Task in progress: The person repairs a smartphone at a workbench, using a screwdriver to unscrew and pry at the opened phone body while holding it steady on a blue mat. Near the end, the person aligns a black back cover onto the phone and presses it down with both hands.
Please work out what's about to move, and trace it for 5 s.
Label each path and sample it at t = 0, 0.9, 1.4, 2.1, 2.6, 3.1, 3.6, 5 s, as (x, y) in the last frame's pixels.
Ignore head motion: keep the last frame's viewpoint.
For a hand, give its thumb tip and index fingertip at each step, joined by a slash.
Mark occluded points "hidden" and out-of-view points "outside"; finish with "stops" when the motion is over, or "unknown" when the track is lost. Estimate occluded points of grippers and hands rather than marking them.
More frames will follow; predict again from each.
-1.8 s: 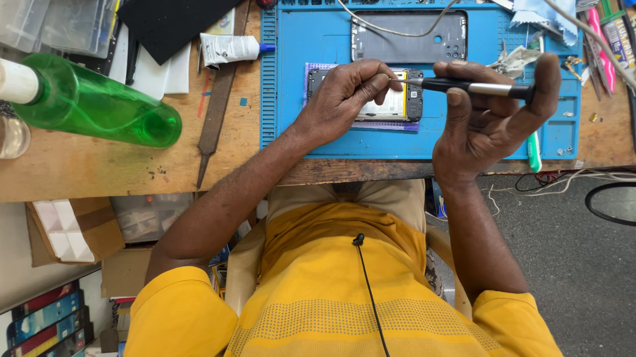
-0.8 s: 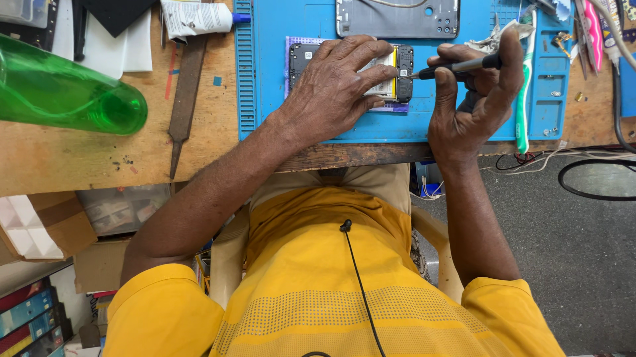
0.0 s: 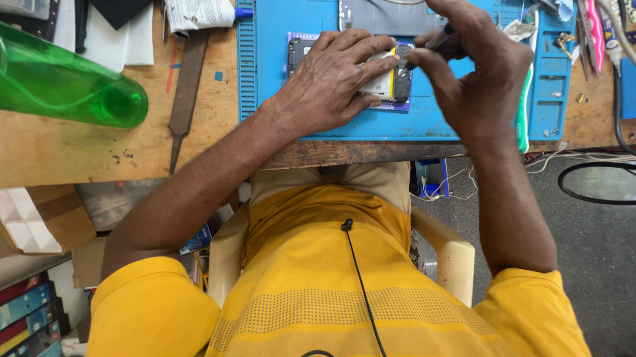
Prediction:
black and silver precision screwdriver: (435, 42) (415, 52) (422, 54) (423, 52) (407, 113) (453, 93) (489, 45) (485, 49)
left hand: (372, 106)/(395, 59) (362, 109)/(385, 69) (364, 108)/(388, 66) (366, 106)/(390, 65) (365, 72)/(374, 48) (370, 75)/(372, 40) (374, 109)/(400, 69) (379, 115)/(400, 75)
right hand: (407, 55)/(430, 12) (392, 59)/(421, 23) (400, 54)/(440, 14) (400, 60)/(432, 24) (390, 110)/(450, 79) (428, 90)/(522, 63) (466, 45)/(542, 10) (452, 57)/(524, 17)

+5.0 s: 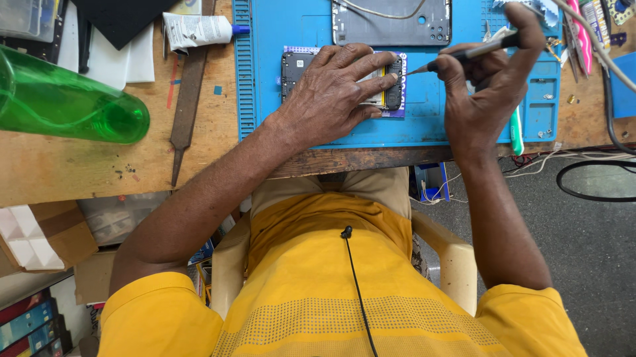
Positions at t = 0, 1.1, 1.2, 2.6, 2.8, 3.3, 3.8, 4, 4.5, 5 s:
black and silver precision screwdriver: (469, 55) (438, 41) (444, 40) (454, 92) (451, 87) (416, 53) (423, 33) (426, 34) (425, 45) (429, 41)
left hand: (376, 117)/(394, 80) (376, 117)/(392, 79) (373, 119)/(391, 80) (357, 146)/(363, 94) (364, 134)/(369, 62) (382, 96)/(404, 42) (403, 68)/outside (402, 71)/(418, 2) (406, 72)/(416, 18) (411, 76)/(434, 17)
right hand: (441, 63)/(500, 26) (418, 50)/(454, 4) (424, 46)/(462, 10) (433, 99)/(506, 60) (427, 96)/(490, 55) (407, 73)/(422, 21) (407, 55)/(425, 3) (411, 54)/(426, 9) (409, 62)/(434, 18) (409, 66)/(442, 16)

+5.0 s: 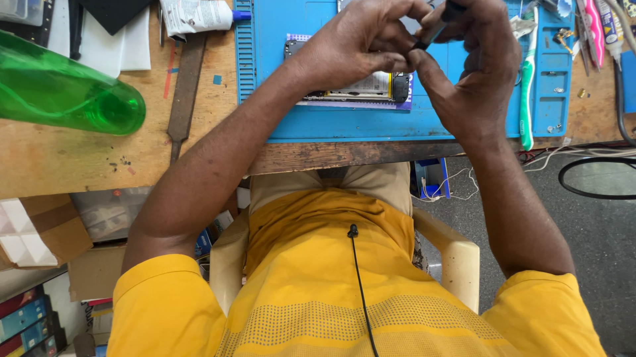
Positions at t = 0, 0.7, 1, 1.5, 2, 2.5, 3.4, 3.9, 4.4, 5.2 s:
black and silver precision screwdriver: (433, 30) (465, 30) (484, 38) (498, 65) (493, 68) (488, 70) (483, 66) (484, 65) (463, 47) (438, 35)
small black plastic phone speaker cover: (400, 81) (400, 81) (400, 81) (400, 81) (396, 79) (393, 78) (393, 77) (391, 73) (355, 61) (363, 70)
left hand: (414, 66)/(438, 6) (392, 41)/(396, 37) (398, 76)/(391, 73) (373, 92)/(387, 71) (371, 86)/(402, 70) (377, 90)/(399, 73) (378, 86)/(401, 71) (384, 72)/(394, 65) (375, 90)/(379, 46) (392, 93)/(404, 53)
right hand: (413, 56)/(447, 5) (431, 49)/outside (461, 56)/outside (470, 87)/(562, 55) (466, 85)/(560, 54) (461, 92)/(553, 64) (459, 89)/(545, 54) (464, 84)/(554, 48) (442, 53)/(510, 15) (425, 52)/(464, 0)

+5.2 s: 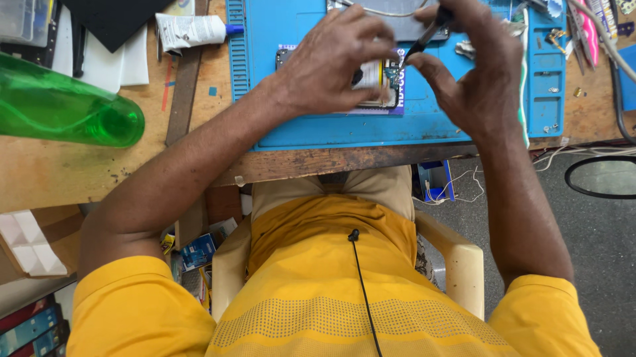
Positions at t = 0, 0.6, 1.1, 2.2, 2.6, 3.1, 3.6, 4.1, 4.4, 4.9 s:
black and silver precision screwdriver: (425, 38) (439, 23) (427, 27) (446, 33) (448, 34) (460, 35) (454, 34) (447, 25) (449, 29) (479, 29)
left hand: (387, 96)/(397, 56) (414, 50)/outside (413, 64)/outside (381, 26)/(391, 30) (389, 37)/(392, 38) (395, 57)/(393, 58) (396, 57)/(393, 58) (407, 50)/(421, 6) (419, 57)/(421, 7) (403, 64)/(397, 60)
right hand: (414, 55)/(448, 3) (428, 37)/(448, 1) (422, 42)/(442, 2) (421, 53)/outside (421, 52)/outside (430, 48)/(509, 2) (427, 49)/(502, 1) (430, 47)/outside (422, 48)/outside (455, 47)/outside

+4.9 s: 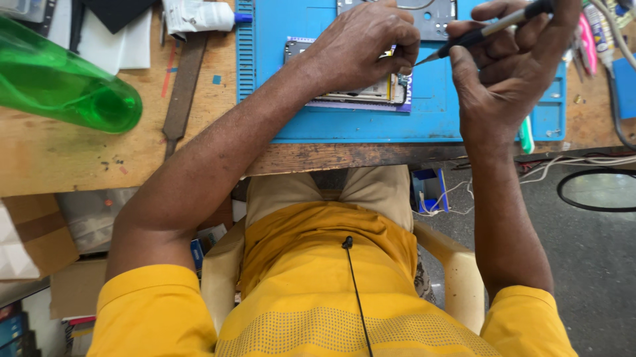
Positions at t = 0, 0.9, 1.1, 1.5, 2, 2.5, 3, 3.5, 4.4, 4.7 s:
black and silver precision screwdriver: (485, 33) (483, 74) (475, 92) (444, 106) (445, 98) (442, 93) (444, 99) (471, 91) (433, 91) (500, 70)
small black plastic phone speaker cover: hidden (347, 54) (391, 62) (399, 73) (400, 74) (400, 76) (396, 83) (396, 83) (400, 69) (401, 73)
left hand: (407, 67)/(402, 62) (335, 37)/(337, 28) (384, 39)/(387, 37) (420, 36)/(418, 33) (381, 84)/(399, 34) (373, 104)/(398, 38) (375, 104)/(396, 66) (393, 106)/(397, 66) (396, 79)/(397, 49) (392, 85)/(393, 60)
right hand: (461, 50)/outside (473, 85)/(529, 51) (452, 67)/(451, 54) (412, 65)/(416, 62) (408, 69)/(411, 69) (407, 69)/(410, 68) (416, 73)/(420, 65) (473, 84)/(495, 39) (414, 94)/(476, 70) (479, 68)/(551, 50)

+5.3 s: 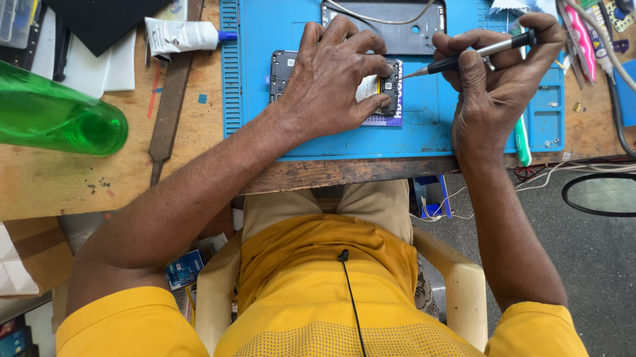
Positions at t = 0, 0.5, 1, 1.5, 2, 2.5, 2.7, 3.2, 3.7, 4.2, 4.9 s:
black and silver precision screwdriver: (472, 57) (471, 54) (473, 54) (473, 58) (478, 65) (475, 69) (485, 68) (472, 66) (439, 44) (438, 47) (443, 42)
left hand: (385, 100)/(384, 74) (385, 103)/(386, 74) (389, 89)/(390, 80) (390, 90)/(388, 81) (387, 87)/(383, 83) (388, 90)/(381, 85) (385, 92)/(385, 70) (383, 113)/(379, 81) stops
right hand: (465, 51)/(518, 29) (466, 47)/(516, 24) (468, 48)/(518, 20) (471, 54)/(522, 28) (466, 64)/(525, 42) (458, 76)/(518, 51) (465, 70)/(528, 49) (452, 61)/(507, 47) (427, 52)/(464, 12) (419, 45)/(453, 5) (411, 50)/outside

